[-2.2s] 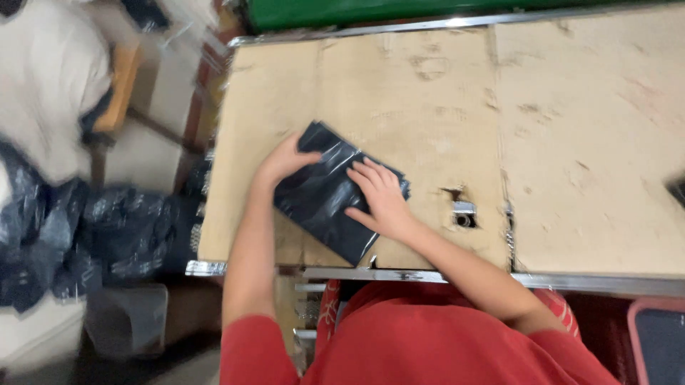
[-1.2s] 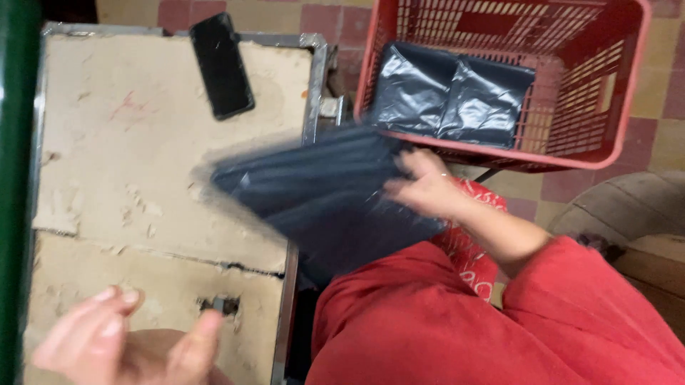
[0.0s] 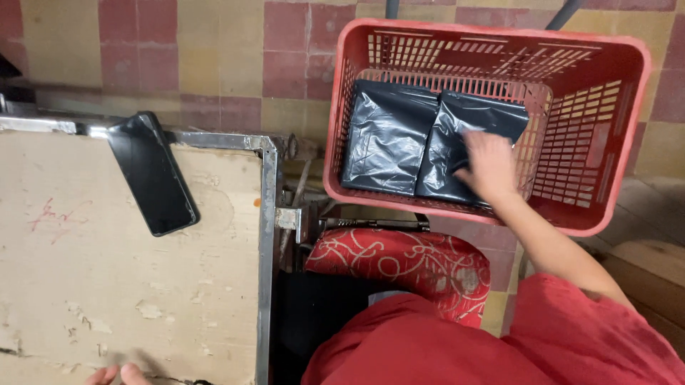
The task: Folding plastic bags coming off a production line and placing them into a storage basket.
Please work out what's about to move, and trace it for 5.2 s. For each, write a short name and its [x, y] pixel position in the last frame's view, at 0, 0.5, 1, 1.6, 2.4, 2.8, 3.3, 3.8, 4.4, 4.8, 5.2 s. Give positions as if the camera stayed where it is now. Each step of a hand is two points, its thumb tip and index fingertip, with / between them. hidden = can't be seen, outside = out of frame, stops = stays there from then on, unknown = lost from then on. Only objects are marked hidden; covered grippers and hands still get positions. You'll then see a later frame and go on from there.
left hand: [132, 356]/[109, 361] [135, 369]/[120, 372] outside outside outside outside outside outside outside outside outside
right hand: [465, 168]/[479, 128] [445, 187]/[435, 126] [394, 113]/[397, 104] [46, 354]/[30, 334] outside [82, 287]/[85, 284] outside outside outside outside outside

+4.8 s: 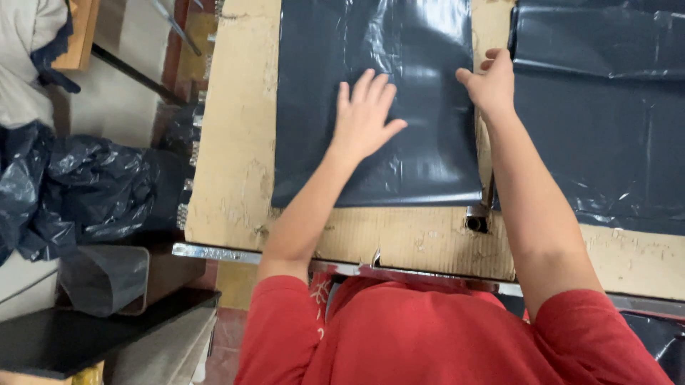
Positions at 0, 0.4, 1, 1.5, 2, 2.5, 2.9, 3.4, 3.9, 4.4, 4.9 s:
black plastic bag: [377, 102] [373, 99] [380, 146] [382, 149] [382, 149] [389, 192] [387, 173] [338, 166] stops
black plastic bag: [605, 112] [605, 112] [605, 112] [605, 112] [605, 112] [605, 112] [605, 112] [621, 96] [668, 95] outside [630, 252]
left hand: [395, 126]/[377, 101] [404, 111]/[396, 86] [253, 77]/[300, 87] [350, 116]/[334, 91] [330, 217]/[320, 171] [349, 191]/[356, 203] [324, 160]/[319, 161] [502, 205]/[512, 159] [536, 225]/[541, 170] [500, 191]/[520, 171] unknown
right hand: [459, 73]/[484, 59] outside [463, 160]/[461, 165] [390, 181]/[394, 131] [402, 161]/[421, 122] [395, 254]/[385, 244] [446, 209]/[442, 207] [668, 142]/outside outside outside outside

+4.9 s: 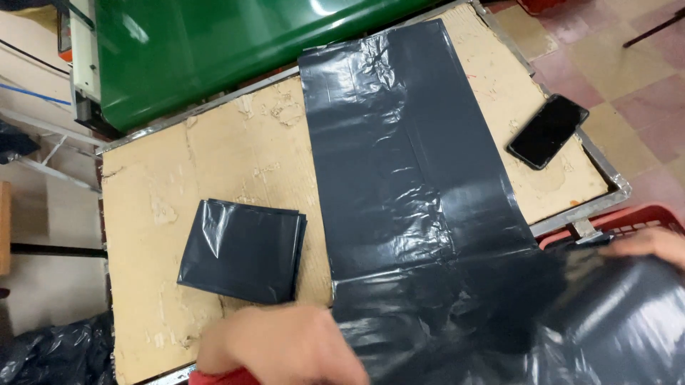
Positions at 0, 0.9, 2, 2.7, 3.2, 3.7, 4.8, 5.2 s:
black plastic bag: [423, 214] [385, 136] [405, 169] [405, 162] [402, 158] [402, 159] [469, 176] [417, 180]
right hand: [589, 217]/[585, 201] [440, 67]/[452, 65] [485, 158]/[481, 163] [418, 143]/[422, 115] [394, 233]/[379, 201] [391, 235]/[378, 203] [499, 206]/[488, 210] [418, 205]/[424, 178]

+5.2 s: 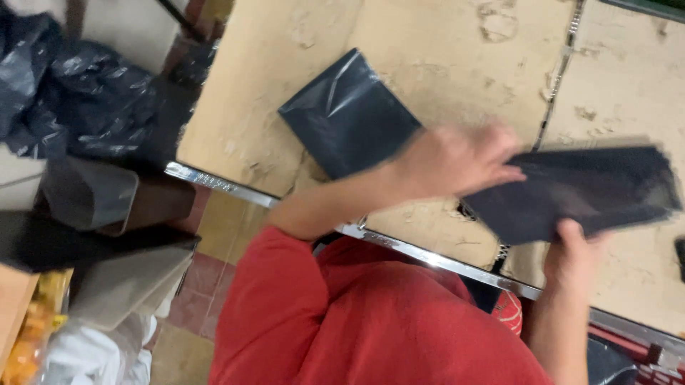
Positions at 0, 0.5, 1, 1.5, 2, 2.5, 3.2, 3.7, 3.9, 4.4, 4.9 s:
black plastic bag: [351, 120] [320, 111] [289, 102] [410, 181] hidden hidden hidden hidden hidden hidden hidden
black plastic bag: [567, 192] [375, 120] [378, 128] [416, 163] [615, 274] outside outside outside stops
left hand: [516, 171]/[500, 136] [336, 71]/[312, 74] [362, 76]/[345, 63] [448, 124]/[443, 87] [583, 265]/[607, 225] outside outside outside outside outside [620, 369]/[620, 370]
right hand: [557, 218]/[588, 198] [399, 155]/[410, 143] [401, 166]/[452, 129] [428, 150]/[450, 118] [613, 316]/[617, 321] outside outside outside outside outside outside

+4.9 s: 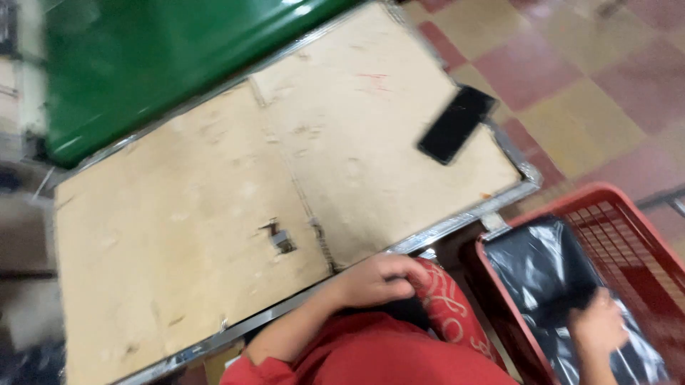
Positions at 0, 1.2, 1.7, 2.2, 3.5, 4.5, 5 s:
black plastic bag: hidden [52, 8] [100, 77] [85, 212] [113, 204] [135, 215] [156, 212]
black plastic bag: hidden outside outside [299, 101] stops
left hand: [412, 289]/[424, 286] [166, 125]/[162, 126] [116, 151]/[139, 146] [149, 306]/[160, 297] [122, 290]/[119, 302] [206, 198]/[188, 179] [200, 192]/[196, 178]
right hand: [578, 309]/[594, 292] [266, 74]/[285, 63] [302, 56]/[303, 67] [266, 247]/[268, 243] [256, 208]/[258, 197] [224, 169]/[227, 153] [182, 114]/[189, 105]

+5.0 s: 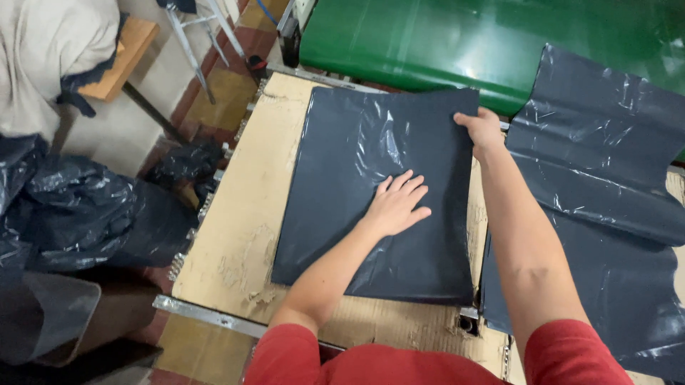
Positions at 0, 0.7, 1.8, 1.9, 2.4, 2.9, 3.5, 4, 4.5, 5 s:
black plastic bag: [380, 192] [375, 247] [405, 262] [404, 256] [385, 267] stops
black plastic bag: [599, 203] [599, 203] [599, 203] [599, 203] [599, 203] [582, 240] [586, 231] [657, 276] outside [529, 239]
left hand: [430, 209]/[424, 187] [283, 172]/[311, 182] [340, 235]/[345, 255] [334, 233]/[334, 239] [397, 250]/[389, 222] [511, 347]/[525, 295] [517, 352]/[527, 293] [521, 336]/[504, 327] outside [473, 200]/[460, 181]
right hand: [449, 118]/[458, 114] [470, 289]/[449, 277] [412, 318]/[400, 310] [417, 301]/[408, 296] [606, 291]/[634, 283] [623, 277]/[652, 290] [665, 284]/[665, 274] outside unknown

